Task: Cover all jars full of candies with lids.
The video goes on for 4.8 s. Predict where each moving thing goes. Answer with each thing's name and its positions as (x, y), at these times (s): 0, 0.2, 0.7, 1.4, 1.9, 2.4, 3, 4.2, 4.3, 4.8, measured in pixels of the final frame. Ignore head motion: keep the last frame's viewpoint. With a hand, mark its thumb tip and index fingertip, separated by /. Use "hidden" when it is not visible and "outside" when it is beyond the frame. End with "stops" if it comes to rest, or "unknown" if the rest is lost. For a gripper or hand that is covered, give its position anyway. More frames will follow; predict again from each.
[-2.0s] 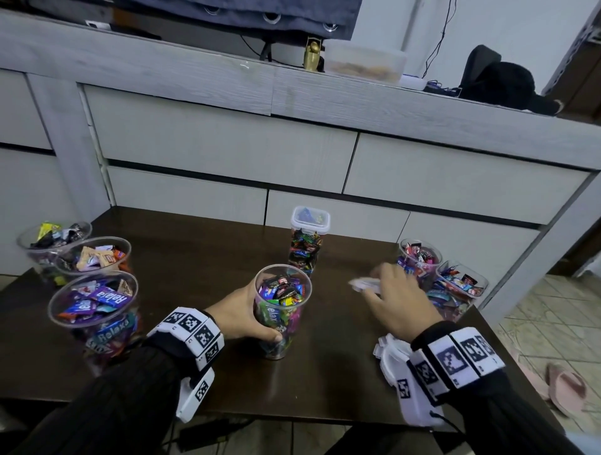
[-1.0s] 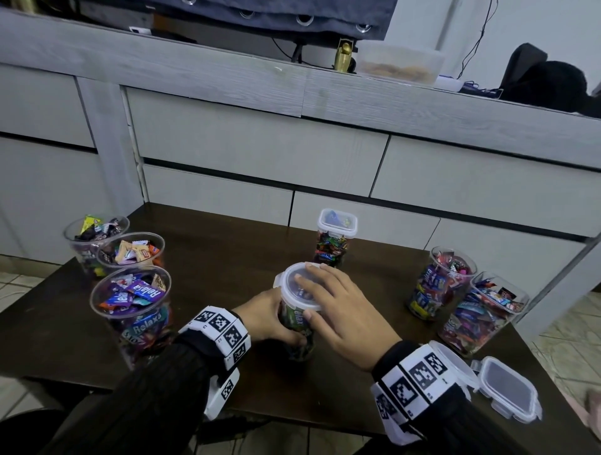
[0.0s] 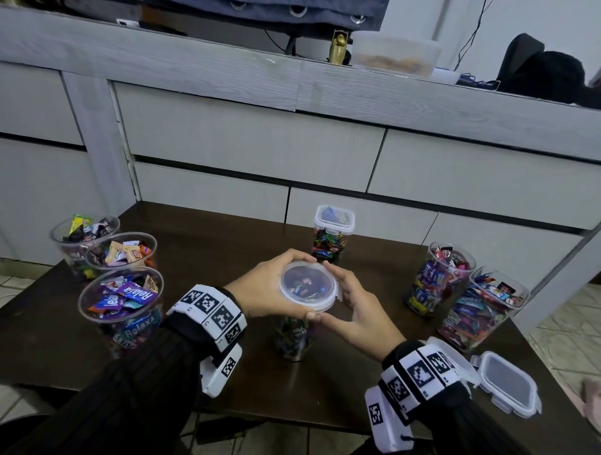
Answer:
round clear jar of multicolored candies: (298, 326) (301, 323) (308, 320) (306, 325) (306, 320) (304, 282) (279, 251) (284, 246) stops
round clear clip lid: (308, 285) (307, 275) (314, 282) (311, 281) (312, 279) (305, 249) (282, 218) (288, 219) stops
round clear jar of purple and pink candies: (439, 279) (439, 279) (439, 279) (439, 279) (439, 279) (439, 279) (439, 279) (385, 292) (367, 295) (306, 320)
left hand: (313, 317)/(316, 262) (320, 307)/(305, 247) (320, 326)/(313, 263) (330, 319)/(317, 266) (322, 327)/(308, 265) (279, 343)/(269, 303) (277, 344)/(267, 301) (277, 344)/(271, 300) (277, 344)/(270, 300) (313, 349)/(312, 276)
right hand: (312, 315)/(324, 262) (320, 300)/(337, 262) (321, 263)/(323, 255) (290, 305)/(303, 255) (299, 309)/(298, 259) (315, 281)/(300, 243) (282, 246)/(277, 207) (368, 279)/(384, 248) (349, 287)/(360, 248) (287, 324)/(289, 261)

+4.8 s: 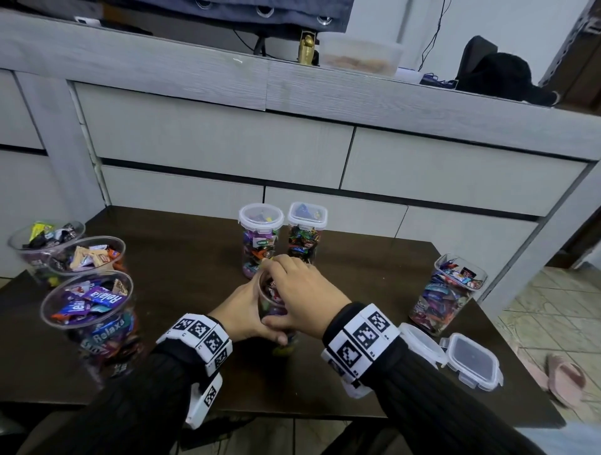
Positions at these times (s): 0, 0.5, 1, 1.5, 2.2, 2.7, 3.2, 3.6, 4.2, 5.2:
round clear jar of purple and pink candies: (276, 311) (284, 311) (283, 310) (277, 315) (273, 309) (272, 308) (272, 296) (277, 301) (281, 300) (326, 254)
round clear clip lid: (422, 344) (422, 344) (389, 325) (269, 271) (269, 268) (276, 270) (282, 269) (282, 276) (292, 275) (337, 233)
left hand: (288, 341)/(286, 271) (290, 335)/(284, 285) (291, 335)/(286, 287) (291, 334)/(287, 284) (289, 336)/(286, 289) (298, 312)/(284, 254) (298, 322)/(281, 252) (304, 325)/(290, 267) (306, 323)/(282, 265) (275, 333)/(266, 301)
right hand: (261, 319)/(262, 257) (386, 307)/(407, 302) (374, 311)/(392, 301) (256, 288)/(266, 254) (264, 273)/(263, 253) (274, 274)/(268, 259) (300, 265)/(301, 262) (287, 252)/(294, 264) (302, 247)/(321, 272) (336, 258)/(341, 230)

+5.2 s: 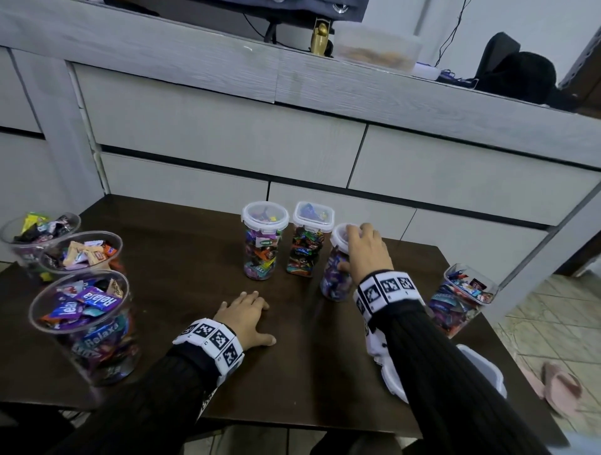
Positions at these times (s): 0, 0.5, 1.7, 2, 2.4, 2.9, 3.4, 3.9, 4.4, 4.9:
round clear jar of purple and pink candies: (338, 269) (355, 257) stops
square clear jar of candies: (459, 300) (459, 300) (313, 309) (309, 314) (310, 315) (309, 315) (304, 331) (294, 334) (294, 338) (300, 335)
square clear clip lid: (484, 370) (484, 370) (484, 370) (484, 370) (484, 370) (472, 349) (325, 286) (298, 290) (298, 293) (305, 295)
left hand: (276, 338)/(267, 302) (274, 338)/(267, 303) (298, 345)/(290, 274) (306, 325)/(294, 258) (305, 325)/(295, 266) (302, 323)/(292, 265) (304, 332)/(299, 274) (303, 329)/(297, 274) (302, 328)/(292, 260) (309, 332)/(295, 254)
right hand: (342, 263)/(349, 233) (353, 253)/(388, 215) (297, 312)/(315, 256) (291, 278)/(317, 241) (439, 355)/(450, 322) (454, 365)/(458, 327) (312, 304)/(303, 241) (288, 303)/(289, 260) (294, 299)/(297, 259) (308, 306)/(293, 271)

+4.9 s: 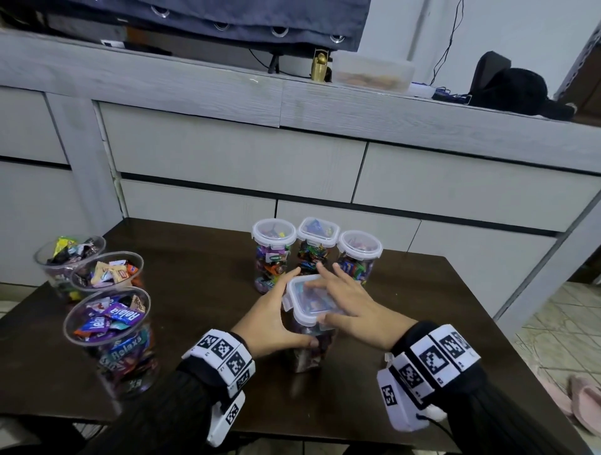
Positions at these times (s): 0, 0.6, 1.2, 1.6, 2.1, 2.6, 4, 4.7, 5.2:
square clear jar of candies: (310, 336) (310, 334) (313, 335) (323, 341) (317, 329) (323, 326) (403, 308) (389, 279) (397, 280)
square clear clip lid: (313, 299) (316, 297) (317, 301) (331, 306) (321, 292) (331, 290) (410, 276) (399, 252) (406, 254)
left hand: (319, 342)/(303, 267) (321, 344)/(312, 281) (330, 348)/(309, 289) (322, 353)/(318, 297) (338, 345)/(316, 289) (332, 331)/(315, 273) (299, 359)/(284, 315) (297, 359)/(284, 315) (292, 288)/(281, 264)
right hand: (317, 316)/(302, 283) (326, 330)/(313, 274) (319, 280)/(338, 294) (317, 288)/(317, 265) (309, 305)/(326, 269) (328, 316)/(339, 271) (398, 303)/(414, 266) (387, 270)/(408, 238) (418, 350)/(452, 336)

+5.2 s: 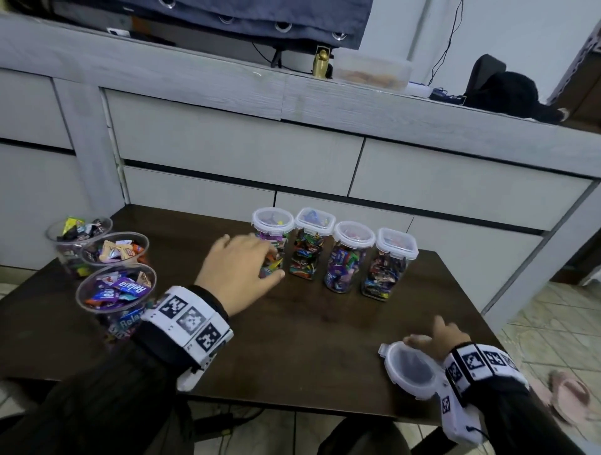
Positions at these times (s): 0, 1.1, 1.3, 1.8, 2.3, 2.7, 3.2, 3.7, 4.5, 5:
round clear jar of blue Relaxa candies: (120, 303) (230, 316) (277, 309) (302, 307) (296, 315) (295, 314) (299, 313) stops
round clear clip lid: (411, 366) (405, 335) (399, 326) (336, 269) (302, 278) (299, 279) (304, 279) stops
left hand: (288, 270)/(279, 248) (259, 306)/(224, 253) (303, 309)/(277, 251) (322, 313)/(295, 253) (317, 314)/(301, 266) (318, 309)/(309, 267) (308, 300)/(292, 245) (305, 313)/(297, 257) (315, 321)/(303, 266) (291, 318)/(291, 274)
right hand: (405, 335)/(437, 324) (389, 334)/(415, 324) (381, 327)/(410, 314) (316, 277)/(329, 250) (288, 284)/(297, 252) (290, 282)/(293, 254) (300, 270)/(302, 251) (319, 308)/(307, 263) (306, 304)/(300, 269) (328, 305)/(321, 283)

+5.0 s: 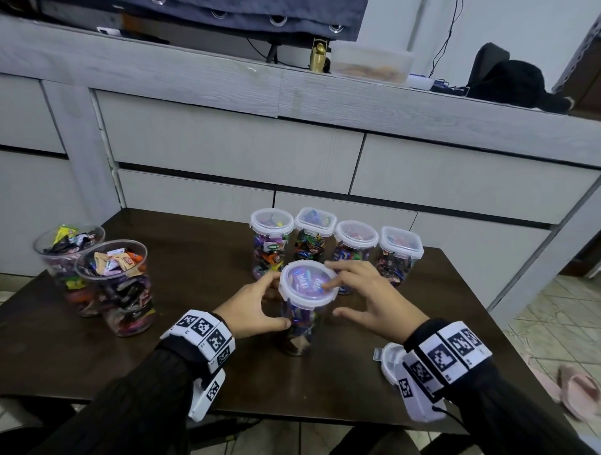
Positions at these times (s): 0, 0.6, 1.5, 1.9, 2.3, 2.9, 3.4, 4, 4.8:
round clear jar of blue Relaxa candies: (303, 316) (301, 316) (301, 314) (338, 310) (393, 298) (402, 297) stops
round clear clip lid: (309, 282) (306, 282) (307, 282) (347, 279) (408, 269) (415, 270) stops
round clear jar of orange and dark candies: (119, 287) (119, 287) (119, 287) (119, 287) (119, 287) (119, 287) (132, 287) (178, 295) (298, 325)
round clear clip lid: (394, 362) (394, 362) (394, 362) (394, 362) (394, 362) (396, 364) (391, 363) (390, 361) (356, 282)
left hand: (294, 324)/(292, 277) (314, 325)/(303, 271) (316, 327)/(303, 268) (286, 343)/(282, 303) (277, 348)/(273, 312) (269, 300)/(265, 274) (159, 275)/(113, 243) (199, 277)/(194, 258) (311, 340)/(288, 257)
right hand: (332, 310)/(323, 286) (323, 308)/(313, 283) (314, 300)/(307, 268) (336, 306)/(330, 263) (393, 293)/(397, 254) (372, 368)/(389, 336) (370, 367)/(387, 335) (370, 367)/(386, 333) (334, 294)/(340, 259)

